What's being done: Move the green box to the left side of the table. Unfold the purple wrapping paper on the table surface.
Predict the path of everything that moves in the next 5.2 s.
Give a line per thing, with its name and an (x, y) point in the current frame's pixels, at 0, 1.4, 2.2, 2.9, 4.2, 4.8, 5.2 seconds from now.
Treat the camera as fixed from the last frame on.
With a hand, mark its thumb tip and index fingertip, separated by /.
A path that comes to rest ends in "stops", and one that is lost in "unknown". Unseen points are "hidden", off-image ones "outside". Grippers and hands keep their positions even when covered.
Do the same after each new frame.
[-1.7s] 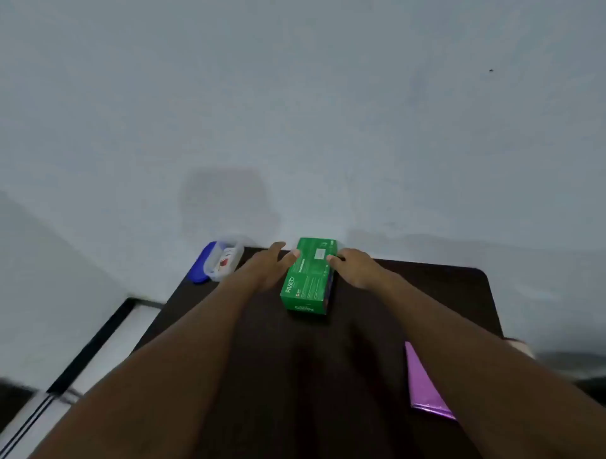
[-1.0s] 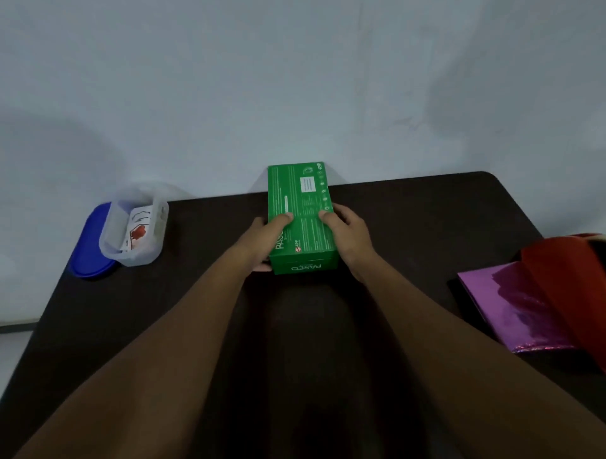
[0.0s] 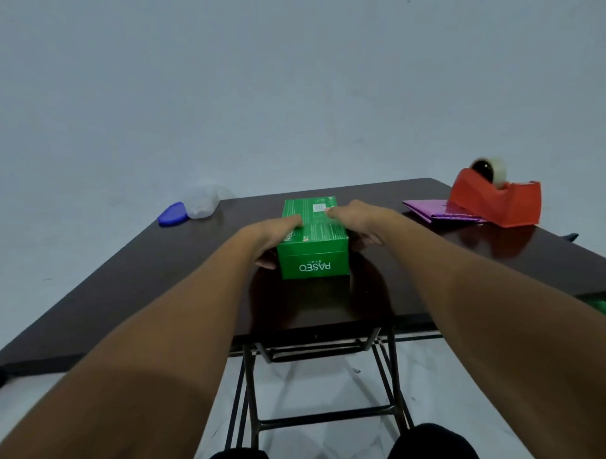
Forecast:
green Paseo tissue box: (313, 238) (135, 258) hidden hidden (159, 234) stops
purple and silver wrapping paper: (440, 211) (440, 211) (440, 211) (440, 211) (319, 217) (334, 199) (315, 175)
red tape dispenser: (494, 197) (494, 197) (494, 197) (494, 197) (404, 209) (411, 211) (407, 188)
left hand: (304, 220)/(293, 236) (141, 229)/(124, 255) (255, 158)/(234, 171) (448, 195)/(423, 197) (291, 216)/(295, 219) (303, 206)/(305, 212) (286, 189)/(290, 188)
right hand: (328, 214)/(339, 224) (157, 232)/(178, 236) (279, 174)/(294, 184) (444, 168)/(476, 143) (378, 201)/(401, 186) (368, 193)/(413, 183) (330, 171)/(335, 170)

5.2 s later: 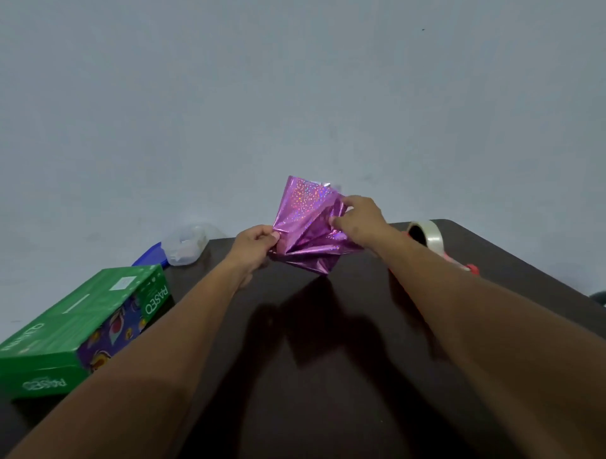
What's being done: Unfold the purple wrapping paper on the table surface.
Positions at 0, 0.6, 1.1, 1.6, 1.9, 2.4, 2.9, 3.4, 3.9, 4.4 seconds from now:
purple and silver wrapping paper: (311, 225) (282, 232) (287, 235) (282, 236) (277, 234) (293, 236) (294, 262) (294, 280) (281, 282) (293, 305)
left hand: (276, 236)/(281, 236) (246, 236)/(261, 241) (256, 241)/(262, 241) (253, 251)/(261, 244) (248, 243)/(260, 233) (256, 250)/(265, 250) (271, 255)/(264, 260) (273, 292)/(272, 269) (280, 269)/(279, 276) (294, 302)/(283, 271)
right hand: (329, 218)/(335, 217) (290, 224)/(304, 221) (297, 213)/(304, 218) (293, 237)/(297, 230) (296, 206)/(298, 218) (293, 284)/(286, 255) (279, 270)/(287, 265) (324, 232)/(330, 241) (319, 227)/(308, 231) (319, 230)/(302, 234)

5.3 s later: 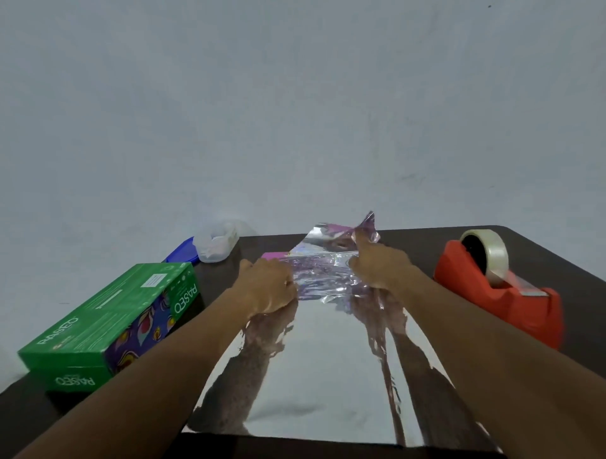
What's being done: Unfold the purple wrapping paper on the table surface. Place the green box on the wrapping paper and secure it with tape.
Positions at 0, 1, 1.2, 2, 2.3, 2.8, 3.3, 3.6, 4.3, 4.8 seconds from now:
green Paseo tissue box: (114, 322) (114, 322) (114, 322) (140, 326) (180, 282) (311, 219) (318, 255) (320, 268) stops
purple and silver wrapping paper: (327, 331) (321, 314) (314, 335) (314, 335) (314, 335) (314, 335) (314, 335) (314, 335) (320, 311) (309, 298)
left hand: (295, 283)/(289, 285) (291, 269)/(271, 266) (305, 272)/(291, 266) (198, 284)/(158, 256) (217, 245)/(184, 217) (270, 162)/(249, 202) (281, 231)/(274, 245) (281, 235)/(269, 256) (280, 247)/(279, 245) (263, 225)/(257, 228)
right hand: (354, 257)/(357, 235) (351, 266)/(369, 251) (345, 263)/(361, 247) (316, 274)/(332, 261) (284, 256)/(297, 245) (340, 212)/(367, 209) (358, 228)/(364, 241) (359, 240)/(362, 248) (366, 240)/(370, 242) (367, 214)/(373, 213)

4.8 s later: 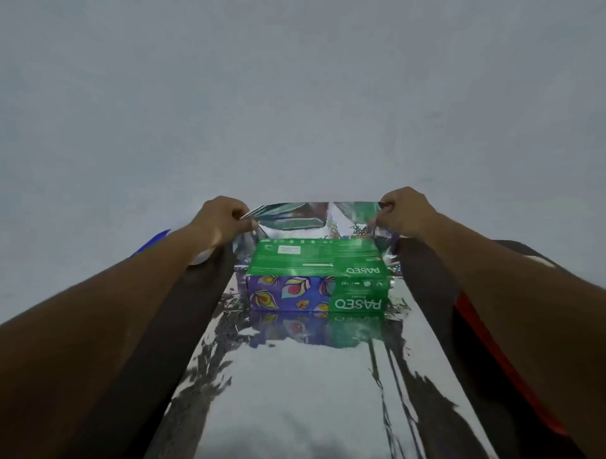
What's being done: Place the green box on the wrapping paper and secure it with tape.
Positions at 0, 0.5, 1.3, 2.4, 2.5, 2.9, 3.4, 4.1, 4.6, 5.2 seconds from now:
purple and silver wrapping paper: (317, 341) (320, 355) (315, 354) (311, 352) (310, 354) (307, 341) (304, 338) (298, 332) (299, 332) (325, 341)
red tape dispenser: hidden hidden (544, 345) (451, 272) (451, 272) (458, 262) stops
left hand: (254, 226)/(247, 229) (240, 251)/(246, 238) (304, 267)/(300, 263) (307, 268)/(304, 269) (307, 266)/(304, 268) (305, 259)/(305, 260) (302, 260)/(303, 265) (304, 262)/(303, 264) (301, 260)/(301, 260) (299, 269)/(296, 261)
right hand: (378, 221)/(388, 221) (400, 258)/(392, 262) (467, 284)/(495, 261) (410, 216)/(450, 228) (422, 224)/(454, 244) (460, 265)/(472, 268) (461, 252)/(473, 262) (485, 271)/(479, 288) (492, 277)/(486, 297) (312, 244)/(321, 194)

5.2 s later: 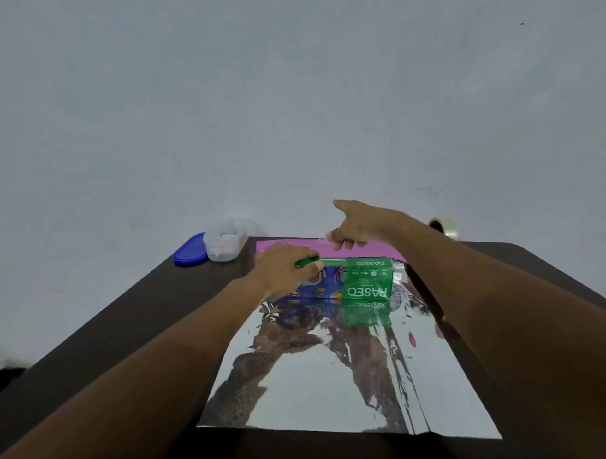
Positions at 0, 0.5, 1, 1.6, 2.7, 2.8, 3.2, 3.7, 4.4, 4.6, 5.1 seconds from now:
purple and silver wrapping paper: (339, 333) (347, 340) (336, 334) (319, 331) (319, 331) (319, 331) (319, 331) (319, 331) (334, 339) (332, 337) (323, 334)
left hand: (317, 262)/(315, 256) (318, 260)/(317, 252) (319, 261)/(317, 253) (362, 234)/(352, 209) (467, 277)/(457, 253) (465, 277)/(457, 251) (466, 282)/(456, 248) (338, 229)/(325, 230) (324, 244)/(315, 240) (322, 243)/(318, 240) (313, 244)/(314, 230)
right hand: (329, 240)/(336, 199) (331, 257)/(342, 247) (348, 241)/(376, 242) (445, 224)/(449, 221) (468, 248)/(455, 271) (474, 248)/(457, 275) (479, 267)/(476, 287) (393, 237)/(382, 230) (359, 254)/(370, 243) (363, 252)/(387, 253) (369, 233)/(382, 238)

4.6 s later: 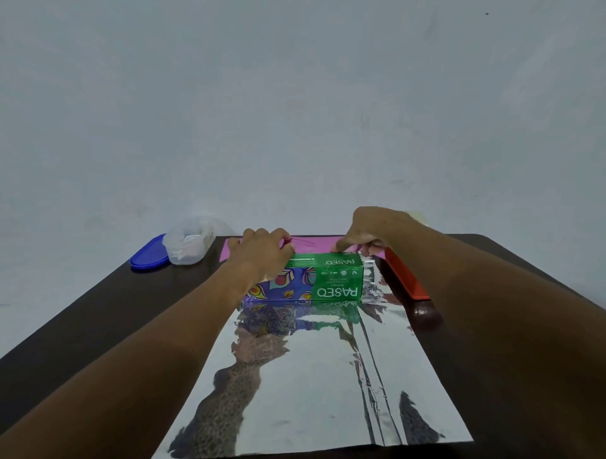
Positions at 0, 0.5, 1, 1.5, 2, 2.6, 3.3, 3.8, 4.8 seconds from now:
purple and silver wrapping paper: (307, 336) (298, 334) (298, 335) (294, 334) (294, 337) (295, 335) (319, 342) stops
left hand: (291, 242)/(287, 238) (281, 243)/(283, 228) (297, 278)/(286, 246) (291, 277)/(278, 246) (304, 281)/(303, 230) (311, 290)/(310, 244) (361, 248)/(358, 215) (435, 275)/(421, 213) (433, 275)/(426, 241)
right hand: (333, 249)/(357, 249) (339, 229)/(353, 234) (303, 284)/(310, 241) (308, 281)/(320, 240) (311, 281)/(323, 227) (329, 285)/(338, 247) (402, 215)/(406, 236) (423, 245)/(426, 255) (438, 256)/(436, 275)

